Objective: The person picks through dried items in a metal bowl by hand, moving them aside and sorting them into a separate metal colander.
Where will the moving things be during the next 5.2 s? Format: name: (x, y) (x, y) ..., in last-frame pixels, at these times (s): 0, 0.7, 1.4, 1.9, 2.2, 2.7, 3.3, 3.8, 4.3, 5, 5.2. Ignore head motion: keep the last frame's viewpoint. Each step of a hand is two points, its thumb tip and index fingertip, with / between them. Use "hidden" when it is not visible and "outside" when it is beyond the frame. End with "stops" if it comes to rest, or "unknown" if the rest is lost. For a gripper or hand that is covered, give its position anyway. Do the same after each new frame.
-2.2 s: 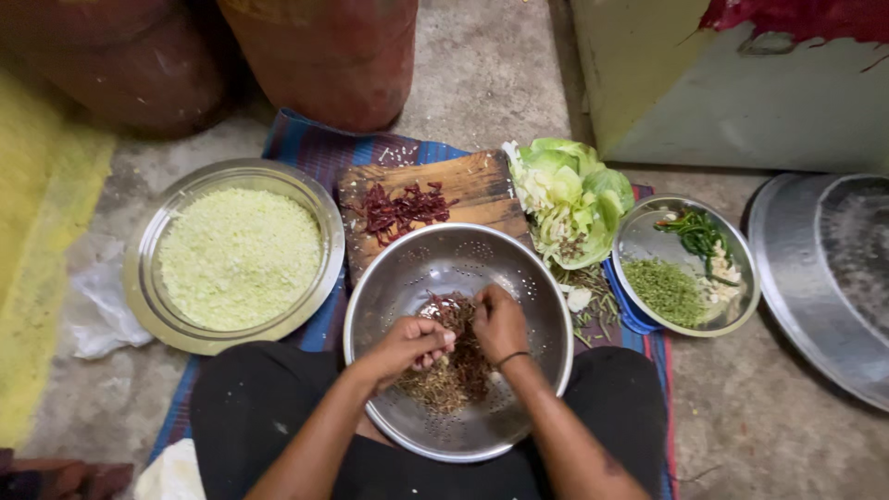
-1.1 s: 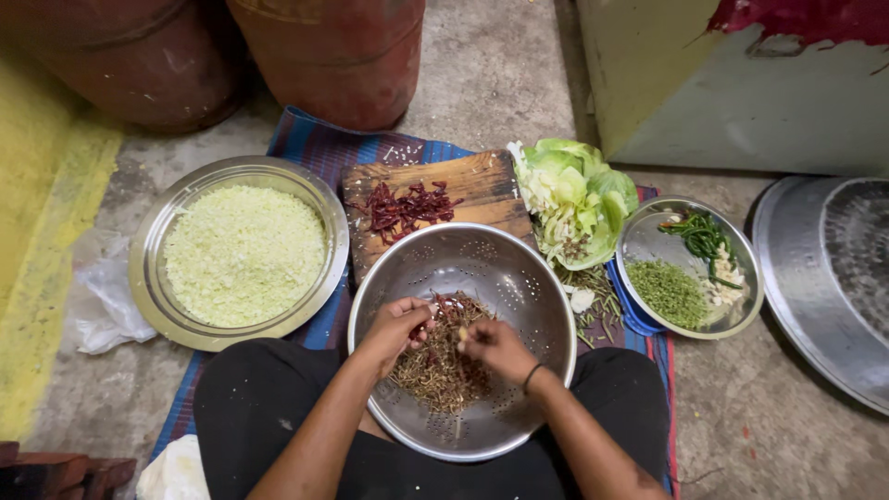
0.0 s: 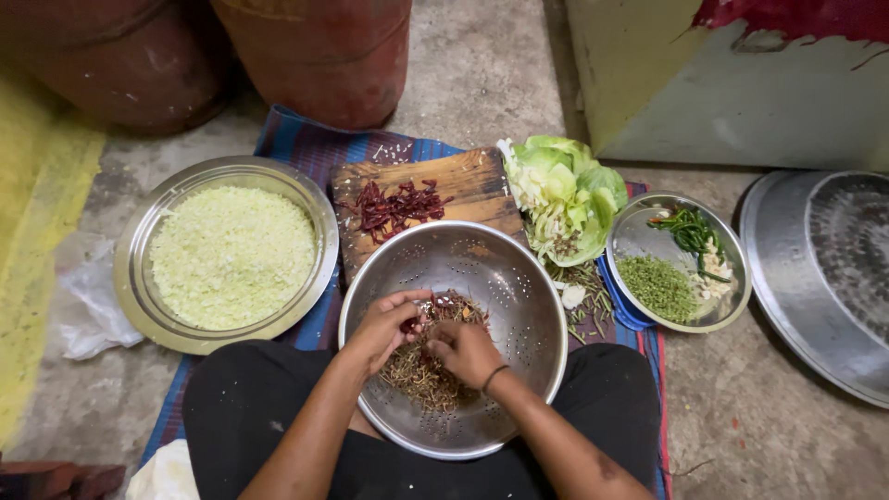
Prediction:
handful of dried red chilies: (410, 325) (418, 343) (423, 343) (413, 332) (414, 336) (424, 337) (410, 321) (417, 341) (413, 332) (402, 318) (401, 317)
left hand: (417, 309)/(429, 297) (443, 330)/(444, 330) (446, 337)/(446, 335) (430, 309)/(432, 324) (428, 312)/(430, 324) (441, 315)/(445, 326) (412, 299)/(421, 304) (440, 325)/(439, 333) (432, 310)/(431, 321) (402, 285)/(398, 309) (402, 285)/(398, 307)
right hand: (430, 347)/(433, 347) (452, 328)/(454, 324) (453, 324)/(448, 325) (477, 367)/(470, 364) (455, 372)/(461, 369) (449, 322)/(449, 314) (449, 379)/(450, 382) (457, 368)/(465, 368) (470, 373)/(474, 368) (436, 344)/(440, 312) (477, 312)/(478, 283)

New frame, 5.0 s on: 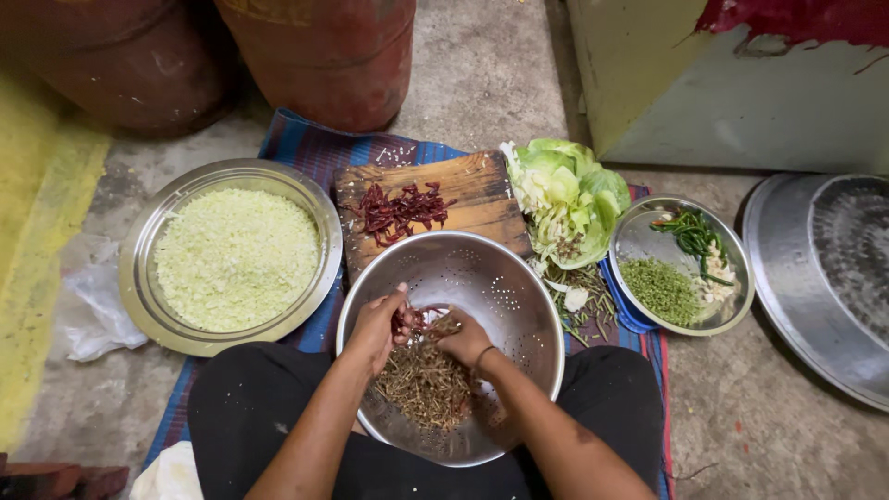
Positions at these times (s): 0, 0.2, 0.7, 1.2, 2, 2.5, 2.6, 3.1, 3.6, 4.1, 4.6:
handful of dried red chilies: (403, 321) (401, 320) (396, 323) (402, 320) (423, 341) (424, 332) (429, 331) (448, 342) (454, 348) (455, 355) (464, 361)
left hand: (402, 288)/(399, 311) (402, 288)/(399, 310) (397, 286)/(394, 309) (404, 286)/(404, 311) (436, 338)/(444, 333) (439, 316)/(442, 320) (436, 314)/(443, 317) (465, 318)/(471, 312) (465, 331)/(472, 332) (463, 335)/(466, 341) (478, 342)/(483, 355)
right hand: (437, 346)/(441, 315) (477, 315)/(478, 286) (487, 311)/(484, 305) (470, 346)/(461, 338) (479, 341)/(479, 338) (501, 334)/(503, 334) (499, 334)/(499, 334) (488, 324)/(492, 325) (484, 329)/(485, 334) (491, 339)/(487, 342) (490, 340)/(489, 340)

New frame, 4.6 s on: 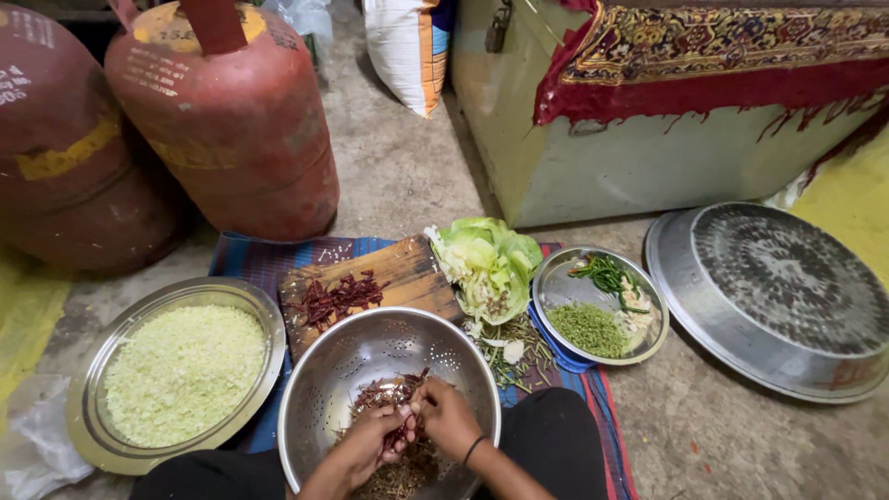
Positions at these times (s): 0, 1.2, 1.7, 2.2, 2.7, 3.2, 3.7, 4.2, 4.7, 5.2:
handful of dried red chilies: (394, 433) (348, 426) (370, 429) (389, 454) (335, 408) (336, 408) (339, 403) (357, 408) (350, 409) (353, 420)
left hand: (406, 411)/(412, 423) (354, 402)/(363, 409) (383, 412)/(389, 416) (399, 470)/(394, 474) (344, 393)/(350, 400) (335, 387)/(342, 396) (355, 393)/(357, 395) (377, 414)/(378, 413) (367, 402)/(368, 404) (367, 403)/(378, 407)
right hand: (414, 407)/(414, 407) (440, 392)/(434, 376) (401, 402)/(395, 401) (416, 454)/(412, 452) (399, 379)/(393, 377) (385, 393)/(379, 389) (389, 413)/(395, 410) (378, 425)/(384, 402) (406, 413)/(398, 397) (383, 412)/(375, 398)

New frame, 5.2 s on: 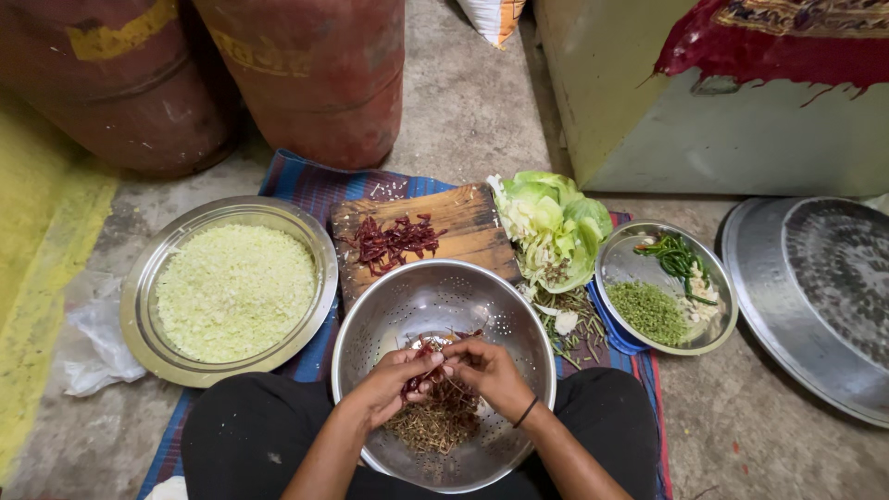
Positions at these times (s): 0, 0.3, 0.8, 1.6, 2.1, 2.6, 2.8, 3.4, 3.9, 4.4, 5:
handful of dried red chilies: (418, 372) (418, 374) (423, 374) (426, 366) (426, 357) (432, 364) (419, 350) (430, 355) (406, 346) (406, 344) (403, 354)
left hand: (435, 357)/(443, 362) (438, 355)/(441, 370) (440, 364)/(442, 375) (442, 374)/(443, 370) (441, 364)/(439, 370) (439, 373)/(432, 374) (433, 349)/(437, 351) (445, 365)/(438, 370) (420, 336)/(417, 344) (423, 338)/(419, 343) (404, 334)/(412, 338)
right hand: (448, 368)/(441, 353) (448, 368)/(443, 363) (454, 368)/(451, 365) (455, 361)/(447, 353) (448, 354)/(444, 355) (487, 326)/(481, 316) (472, 327)/(472, 329) (448, 340)/(449, 341) (441, 356)/(429, 357) (426, 341)/(429, 354) (526, 305)/(524, 306)

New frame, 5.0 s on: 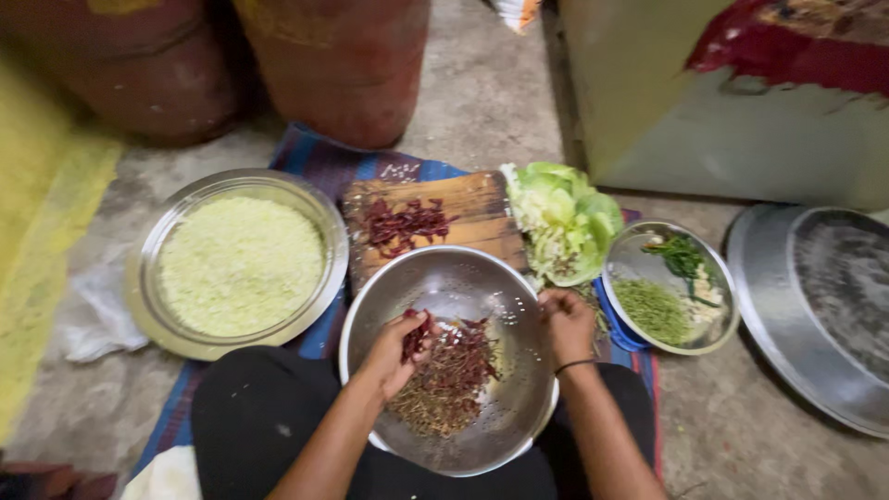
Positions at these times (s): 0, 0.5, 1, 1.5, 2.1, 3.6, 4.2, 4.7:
handful of dried red chilies: (415, 336) (416, 337) (425, 311) (467, 210) (458, 217) stops
small bunch of dried red chilies: hidden hidden hidden hidden hidden (444, 350) (440, 348) (421, 338)
left hand: (420, 317)/(428, 322) (419, 311)/(429, 317) (435, 286)/(445, 292) (485, 209)/(478, 207) (454, 287)/(459, 285) (454, 353)/(459, 334) (434, 373)/(462, 338) (430, 333)/(433, 333)
right hand: (543, 299)/(541, 300) (515, 312)/(515, 308) (518, 334)/(516, 331) (516, 369)/(510, 366) (542, 334)/(538, 336) (472, 347)/(466, 342) (479, 360)/(479, 367) (498, 321)/(496, 316)

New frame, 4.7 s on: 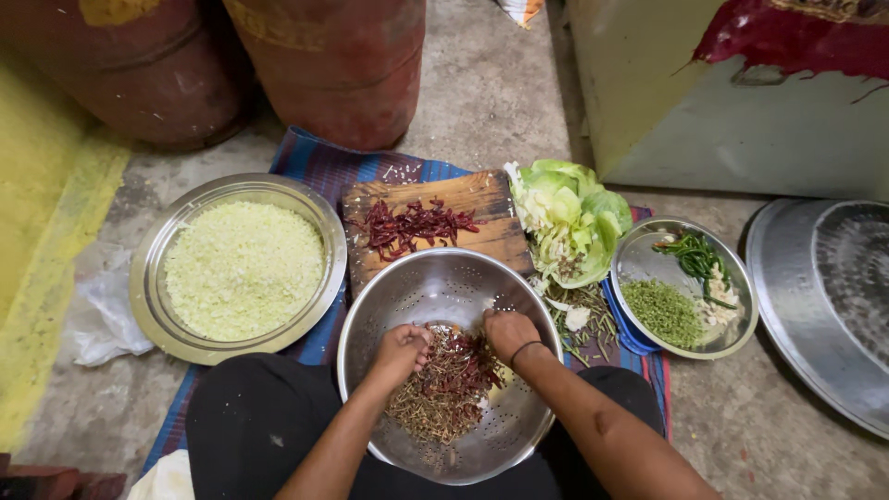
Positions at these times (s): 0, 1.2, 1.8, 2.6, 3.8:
small bunch of dried red chilies: (418, 346) (407, 331) (413, 358) (420, 342) (428, 356)
left hand: (427, 341)/(431, 341) (398, 311)/(405, 311) (407, 365)/(430, 351) (433, 341)/(433, 336) (445, 360)/(451, 357)
right hand: (496, 326)/(494, 321) (450, 364)/(454, 365) (441, 385)/(452, 396) (472, 345)/(468, 340) (455, 353)/(450, 348)

